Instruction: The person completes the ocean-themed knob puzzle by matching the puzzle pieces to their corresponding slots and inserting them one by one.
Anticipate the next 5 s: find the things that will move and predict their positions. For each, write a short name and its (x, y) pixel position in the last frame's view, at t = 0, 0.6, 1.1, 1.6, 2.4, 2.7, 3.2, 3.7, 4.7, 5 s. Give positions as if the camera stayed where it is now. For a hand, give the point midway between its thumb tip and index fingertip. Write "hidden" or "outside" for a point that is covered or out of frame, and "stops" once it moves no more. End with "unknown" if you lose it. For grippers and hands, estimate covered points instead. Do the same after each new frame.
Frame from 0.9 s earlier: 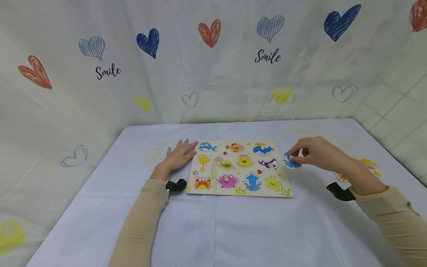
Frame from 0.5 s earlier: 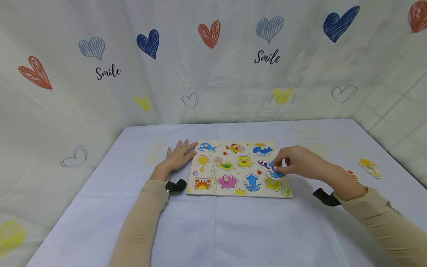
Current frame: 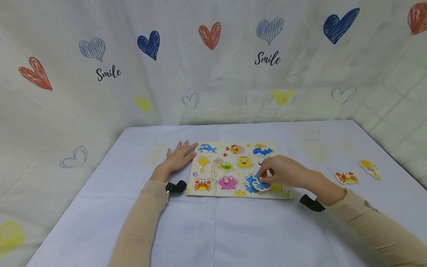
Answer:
blue squid puzzle piece: (261, 183) (254, 182) stops
right hand: (266, 182) (259, 183) (257, 183) (256, 183) (260, 182) (274, 173) (304, 166) (332, 171) (352, 178) (349, 172)

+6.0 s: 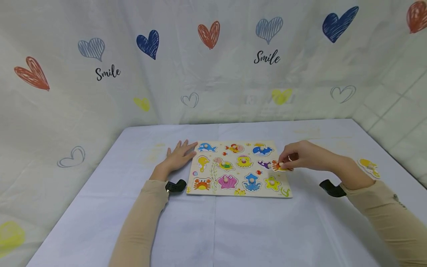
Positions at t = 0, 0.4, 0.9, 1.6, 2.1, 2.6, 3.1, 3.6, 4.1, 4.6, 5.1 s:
orange crab puzzle piece: (281, 165) (256, 166) (229, 173) (208, 182) (204, 183) stops
right hand: (286, 168) (261, 169) (236, 176) (214, 184) (209, 186) (207, 186) (205, 185) (205, 183) (219, 171) (262, 154) (303, 145)

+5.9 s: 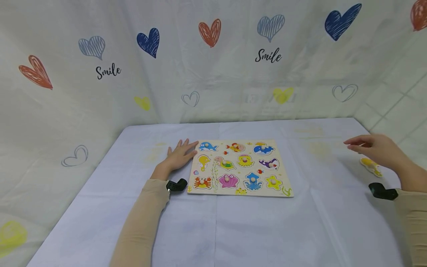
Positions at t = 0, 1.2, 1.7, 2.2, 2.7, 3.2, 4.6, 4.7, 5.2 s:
yellow seahorse puzzle piece: (371, 167) hidden hidden (345, 152) (316, 151) (283, 155) (218, 162) (214, 162) (205, 163)

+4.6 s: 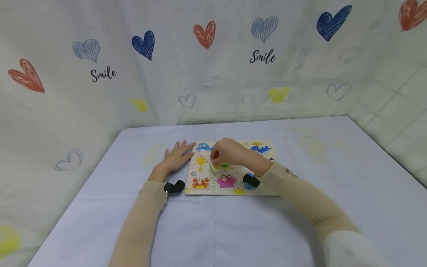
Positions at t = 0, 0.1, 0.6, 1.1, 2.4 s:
yellow seahorse puzzle piece: (215, 162) (212, 163) (203, 163) stops
right hand: (217, 164) (214, 163) (206, 163) (202, 164) (203, 162)

